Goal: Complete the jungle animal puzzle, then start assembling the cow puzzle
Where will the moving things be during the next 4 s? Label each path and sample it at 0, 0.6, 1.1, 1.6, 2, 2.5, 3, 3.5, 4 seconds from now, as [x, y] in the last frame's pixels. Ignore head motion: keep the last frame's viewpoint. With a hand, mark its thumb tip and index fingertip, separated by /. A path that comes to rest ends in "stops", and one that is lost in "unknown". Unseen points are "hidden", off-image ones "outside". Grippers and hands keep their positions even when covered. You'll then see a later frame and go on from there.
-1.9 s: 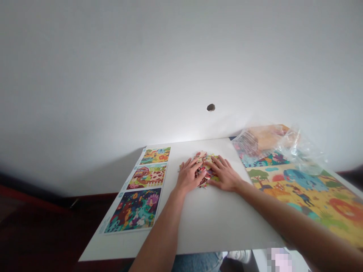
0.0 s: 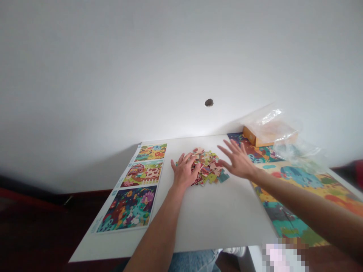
pile of colorful puzzle pieces: [206, 167] [201, 168] [198, 167] [199, 170] [195, 169] [198, 171] stops
left hand: [198, 164]/[198, 157] [199, 176]/[192, 162] [197, 177]/[192, 166] [198, 180]/[198, 163] [194, 180]/[195, 165] [195, 178]/[191, 164] [198, 187]/[200, 173] [198, 184]/[196, 169] [198, 183]/[197, 167]
right hand: [220, 160]/[218, 146] [212, 166]/[210, 157] [205, 173]/[205, 158] [209, 173]/[209, 159] [206, 176]/[206, 163] [205, 154]/[209, 152] [201, 152]/[207, 151] [213, 148]/[215, 150] [212, 154]/[210, 144]

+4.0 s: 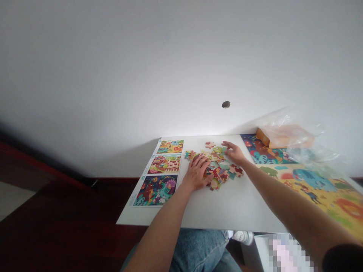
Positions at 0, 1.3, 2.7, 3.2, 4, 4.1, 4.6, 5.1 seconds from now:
right hand: [225, 152]/[223, 142] [223, 151]/[221, 146] [229, 157]/[230, 155] [235, 158]/[228, 150] [242, 152]/[236, 149] [241, 156]/[234, 151] [231, 153]/[228, 153] [234, 156]/[227, 152]

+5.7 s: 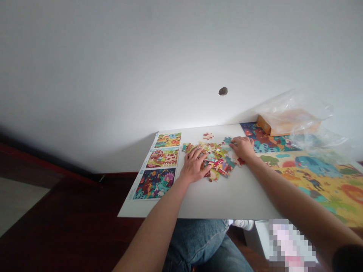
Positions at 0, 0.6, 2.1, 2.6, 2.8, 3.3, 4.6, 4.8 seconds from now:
left hand: [210, 166]/[209, 155] [210, 170]/[210, 158] [212, 174]/[212, 161] [210, 170]/[210, 160] [210, 170]/[210, 161] [207, 166]/[209, 156] [200, 162]/[203, 153] [199, 161]/[202, 156]
right hand: [231, 144]/[231, 143] [228, 147]/[225, 142] [231, 167]/[227, 156] [228, 155]/[229, 154] [228, 164]/[226, 161] [219, 165]/[215, 157] [215, 165]/[208, 161] [217, 159]/[216, 161]

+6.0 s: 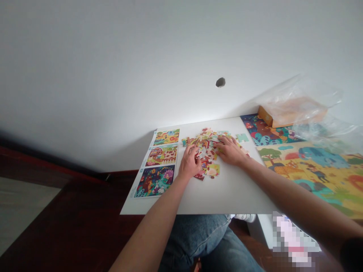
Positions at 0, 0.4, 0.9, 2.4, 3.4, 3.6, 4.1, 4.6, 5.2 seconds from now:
left hand: [197, 158]/[201, 149] [195, 150]/[197, 144] [195, 145]/[198, 140] [197, 150]/[200, 146] [200, 151]/[203, 144] [200, 151]/[205, 144] [210, 157]/[216, 156] [208, 156]/[213, 153] [201, 150]/[203, 144]
right hand: [217, 151]/[214, 146] [221, 150]/[213, 146] [213, 155]/[207, 151] [228, 145]/[222, 141] [222, 148]/[220, 138] [224, 141]/[222, 137] [231, 144]/[224, 143] [223, 145]/[221, 140] [217, 155]/[213, 144]

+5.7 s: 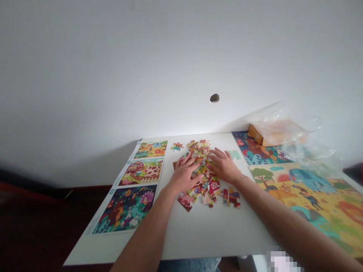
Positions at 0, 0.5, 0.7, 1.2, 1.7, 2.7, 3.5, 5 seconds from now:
pile of colorful puzzle pieces: [202, 172] [203, 172] [201, 173] [200, 165] [196, 151] [192, 147] [190, 148] [192, 144]
red barn puzzle piece: [214, 186] [214, 186] [214, 186] [210, 179] [203, 155] [201, 148] [201, 148] [198, 150]
left hand: [202, 176]/[203, 162] [203, 172]/[202, 157] [196, 179]/[199, 163] [205, 191]/[202, 173] [198, 162]/[193, 152] [185, 148]/[173, 142] [180, 149]/[168, 152] [194, 156]/[195, 149]
right hand: [208, 165]/[205, 157] [203, 166]/[200, 154] [203, 172]/[202, 156] [211, 190]/[212, 167] [201, 162]/[207, 148] [202, 150]/[206, 141] [200, 154]/[203, 143] [205, 152]/[203, 148]

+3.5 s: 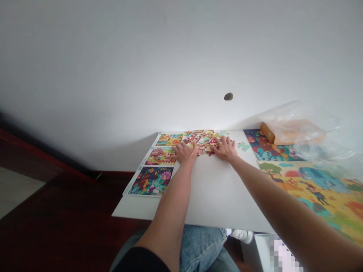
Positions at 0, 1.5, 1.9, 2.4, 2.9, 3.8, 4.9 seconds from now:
red barn puzzle piece: [213, 141] [210, 143] [207, 141] [204, 145] [205, 145] [204, 149] [197, 151]
red and purple puzzle piece: [242, 184] [242, 184] [242, 184] [242, 184] [211, 151] [209, 150] [222, 161]
left hand: [195, 141]/[184, 143] [206, 148]/[208, 142] [207, 146]/[206, 138] [201, 145]/[203, 142] [202, 144]/[203, 141] [207, 154]/[210, 145] [218, 164]/[219, 161]
right hand: [212, 146]/[216, 137] [217, 145]/[215, 141] [215, 143]/[212, 141] [212, 148]/[212, 143] [215, 146]/[212, 144] [214, 149]/[210, 148] [237, 149]/[233, 146]

